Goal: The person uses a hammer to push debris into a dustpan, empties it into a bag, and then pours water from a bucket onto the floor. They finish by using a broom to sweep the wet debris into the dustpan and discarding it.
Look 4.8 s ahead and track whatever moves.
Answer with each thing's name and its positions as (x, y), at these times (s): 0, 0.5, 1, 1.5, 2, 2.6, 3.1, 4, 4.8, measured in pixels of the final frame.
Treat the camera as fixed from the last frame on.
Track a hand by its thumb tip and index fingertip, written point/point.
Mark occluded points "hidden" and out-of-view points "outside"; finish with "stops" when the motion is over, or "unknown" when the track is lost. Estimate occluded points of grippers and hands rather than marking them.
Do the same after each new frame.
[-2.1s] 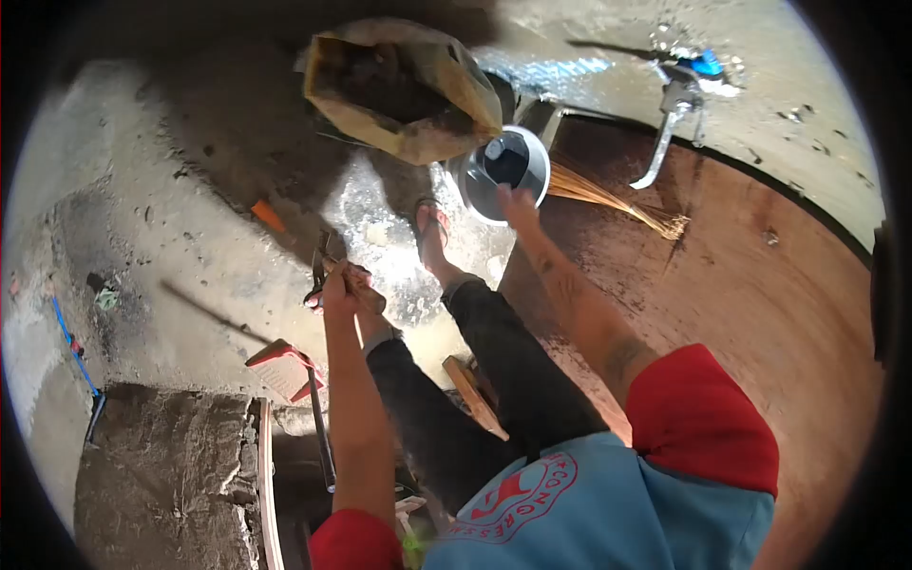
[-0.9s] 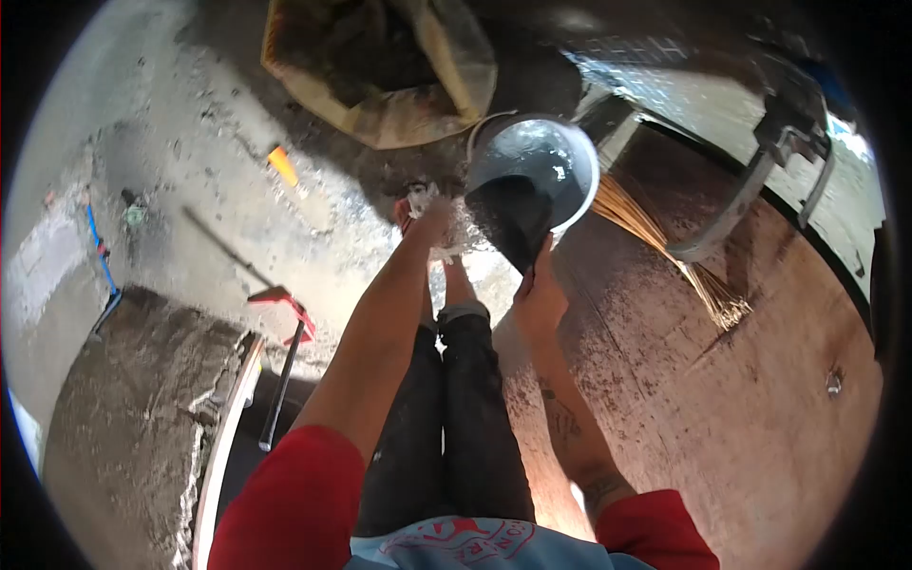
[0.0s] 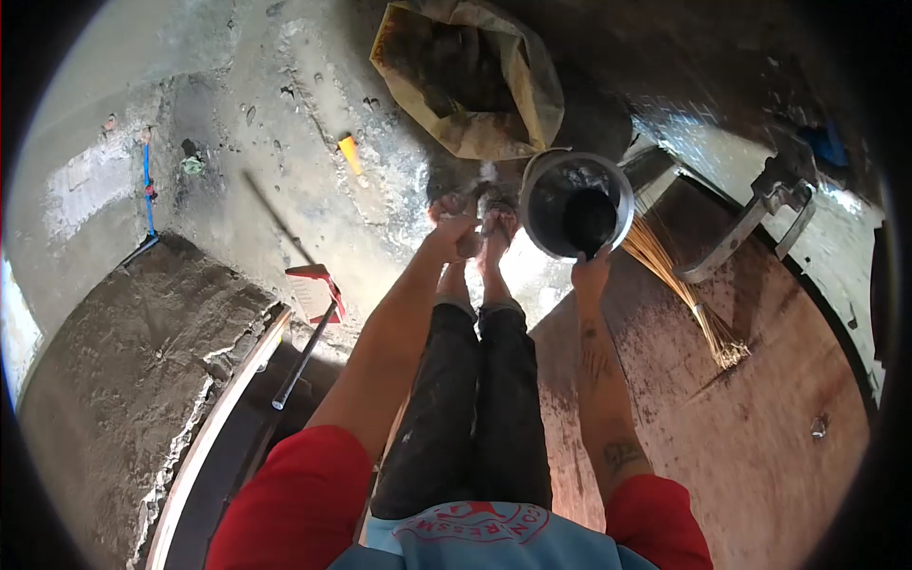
black plastic water dipper: (589, 221) (583, 194) (578, 202) stops
stick broom: (678, 285) (678, 285) (678, 285) (678, 285) (677, 283) (628, 347) (401, 349) (389, 172) (399, 78)
red long-handled dustpan: (315, 295) (315, 295) (315, 295) (315, 295) (315, 295) (315, 295) (304, 298) (350, 168) (357, 157)
hammer: (467, 211) (456, 199) (495, 189) (674, 141) (615, 91) hidden hidden hidden hidden
left hand: (472, 218)/(481, 227) (468, 222)/(458, 214) (482, 219)/(480, 200) (632, 157)/(649, 140) (640, 135)/(645, 116) (305, 359)/(311, 362) (266, 376)/(278, 374) (280, 235)/(270, 227) (287, 245)/(279, 224)
right hand: (582, 250)/(611, 239) (571, 213)/(579, 212) (549, 201)/(552, 201) (655, 282)/(666, 275) (700, 301)/(707, 288) (608, 388)/(621, 379) (383, 410)/(403, 408) (360, 187)/(368, 175) (369, 79)/(371, 86)

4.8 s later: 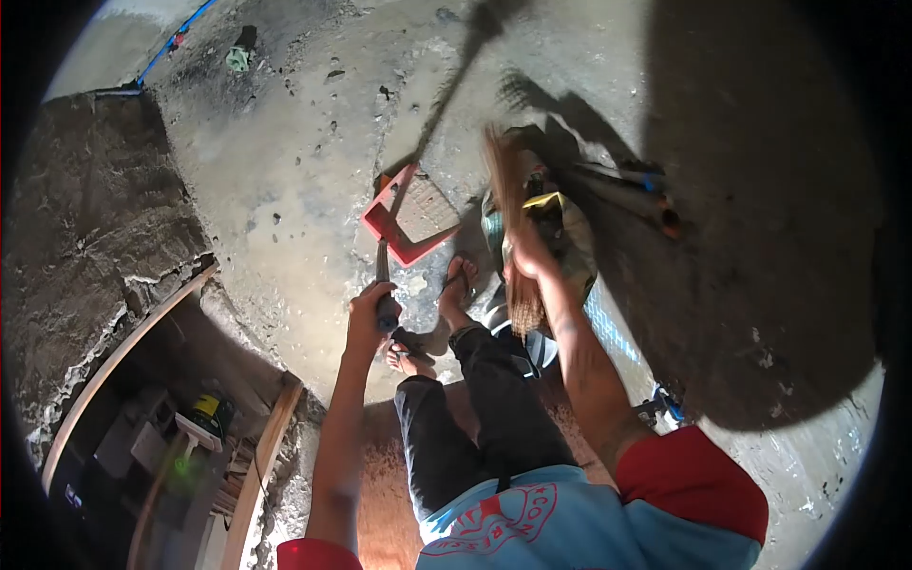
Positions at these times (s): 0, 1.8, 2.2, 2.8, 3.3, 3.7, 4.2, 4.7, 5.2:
stick broom: (513, 228) (430, 295) (442, 266) (419, 174) (485, 36) (470, 19) (447, 11) (425, 79) (408, 101)
red long-handled dustpan: (409, 217) (397, 232) (393, 233) (300, 185) (296, 174) stops
left hand: (392, 308)/(395, 288) (379, 329)/(378, 317) (357, 312)/(355, 301) (237, 304)/(238, 301) (245, 253)/(246, 257) (250, 249)/(251, 253) (246, 246)/(247, 248) stops
right hand: (509, 226)/(503, 228) (425, 307)/(425, 295) (439, 273)/(439, 266) (424, 172)/(425, 176) (484, 29)/(488, 39) (463, 6)/(466, 12) outside/(448, 4) (411, 68)/(415, 78) (390, 84)/(383, 92)

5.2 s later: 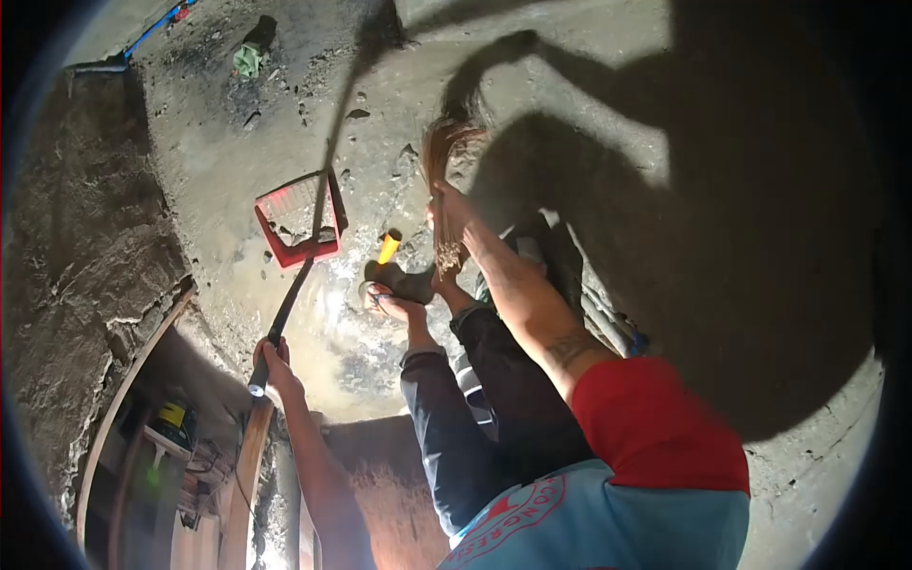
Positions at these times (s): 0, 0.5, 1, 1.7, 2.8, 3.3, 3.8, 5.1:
stick broom: (442, 188) (430, 206) (422, 211) (447, 228) (454, 209) (451, 230) (389, 269) (474, 208)
red long-handled dustpan: (299, 221) (298, 221) (299, 222) (284, 223) (284, 169) stops
left hand: (266, 339)/(264, 335) (264, 340)/(263, 337) (266, 340)/(264, 337) (240, 368)/(238, 363) (223, 241)/(222, 236) (223, 231)/(223, 227) (223, 229)/(223, 225) (219, 215)/(220, 212)
right hand: (438, 183)/(429, 191) (435, 204)/(429, 223) (423, 210)/(412, 229) (458, 237)/(443, 242) (455, 218)/(443, 237) (462, 252)/(446, 258) (407, 273)/(395, 297) (487, 208)/(486, 220)

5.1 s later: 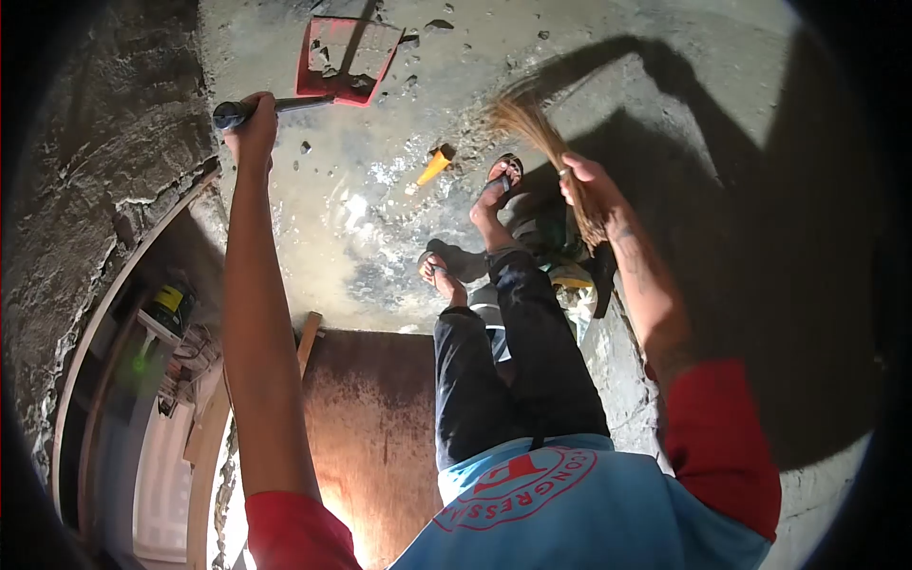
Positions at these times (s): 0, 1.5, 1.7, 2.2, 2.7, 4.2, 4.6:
stick broom: (553, 154) (533, 200) (505, 221) (570, 187) (556, 170) (522, 193) (530, 201)
left hand: (269, 94)/(271, 91) (267, 86)/(270, 89) (262, 90)/(262, 90) (336, 176)/(317, 171) (456, 148)/(455, 150) (362, 318)/(352, 321) (361, 341)/(348, 337)
right hand: (567, 158)/(561, 170) (533, 210)/(527, 212) (522, 224)/(516, 216) (566, 209)/(571, 200) (539, 190)/(560, 183) (527, 201)/(522, 200) (532, 211)/(525, 208)

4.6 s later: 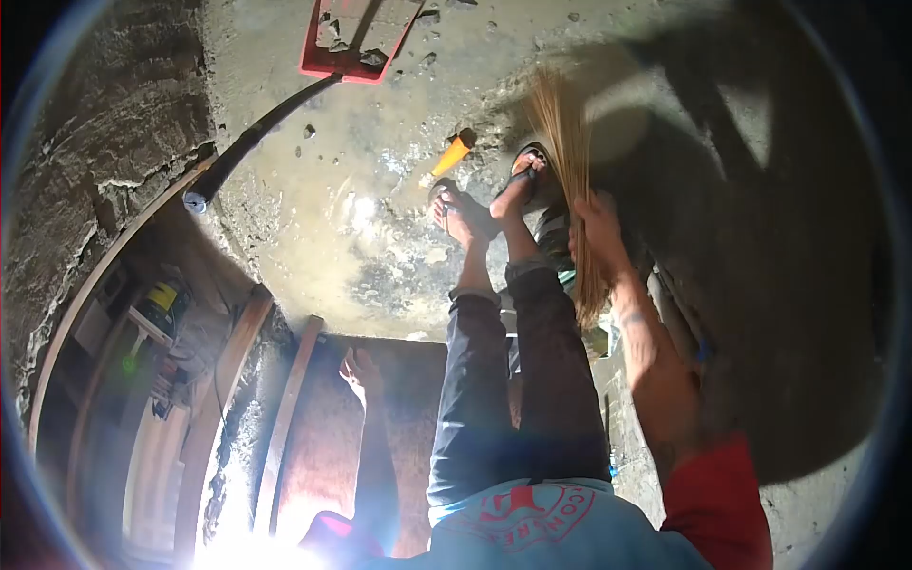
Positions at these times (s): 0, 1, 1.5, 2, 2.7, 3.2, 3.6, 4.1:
stick broom: (574, 185) (613, 181) (629, 129) (651, 155) (653, 98) (551, 88) (565, 104) (553, 106)
left hand: (366, 350)/(352, 344) (372, 371)/(364, 368) (381, 351)/(371, 345) (359, 362)/(352, 368) (308, 320)/(321, 318) (258, 300)/(268, 288) (267, 303)/(275, 303) (394, 224)/(360, 193)
right hand: (577, 196)/(566, 194) (619, 196)/(610, 193) (639, 126)/(634, 137) (662, 158)/(650, 154) (655, 94)/(634, 99) (554, 83)/(534, 91) (557, 106)/(539, 111) (557, 101)/(541, 110)

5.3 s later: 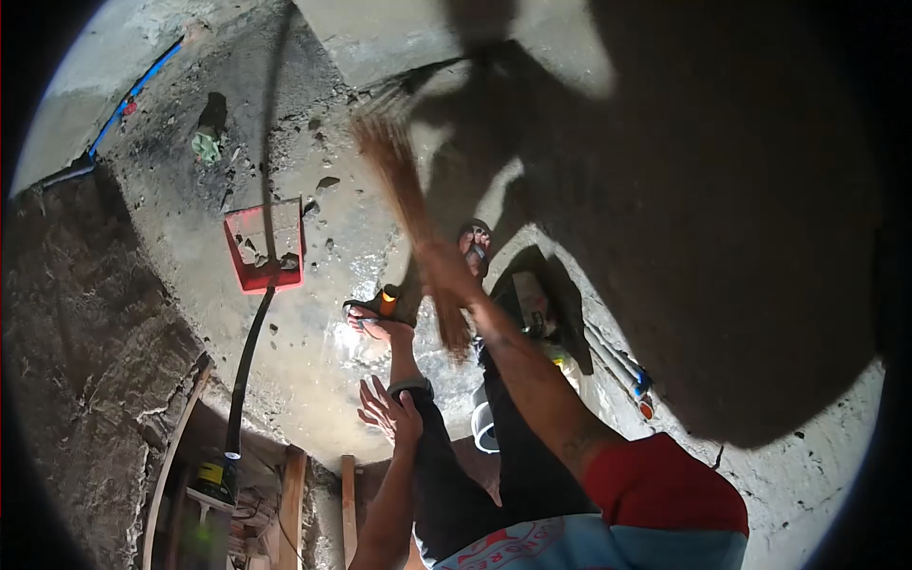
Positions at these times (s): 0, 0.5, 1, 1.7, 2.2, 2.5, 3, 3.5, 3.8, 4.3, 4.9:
stick broom: (415, 228) (343, 259) (374, 238) (274, 370) (322, 308) (285, 373) (285, 267) (313, 231) (297, 269) (225, 264) hidden
red long-handled dustpan: (265, 248) (265, 248) (248, 288) (253, 291) (261, 306) (264, 307) (271, 237) (271, 239) (270, 241) (271, 258) (271, 258)
left hand: (403, 390)/(373, 376) (308, 389)/(276, 408) (202, 407)/(199, 402) (229, 394)/(226, 390) (227, 405)/(224, 400) (225, 407)/(221, 403) (225, 345)/(221, 340) (212, 353)/(207, 347) (207, 345)/(204, 338) (214, 301)/(248, 284) unknown
right hand: (424, 230)/(420, 229) (342, 268)/(344, 254) (367, 260)/(372, 242) (275, 375)/(275, 375) (326, 317)/(326, 328) (285, 369)/(289, 368) (293, 277)/(295, 269) (320, 246)/(331, 250) (296, 282)/(312, 261) (240, 317)/(253, 291) unknown

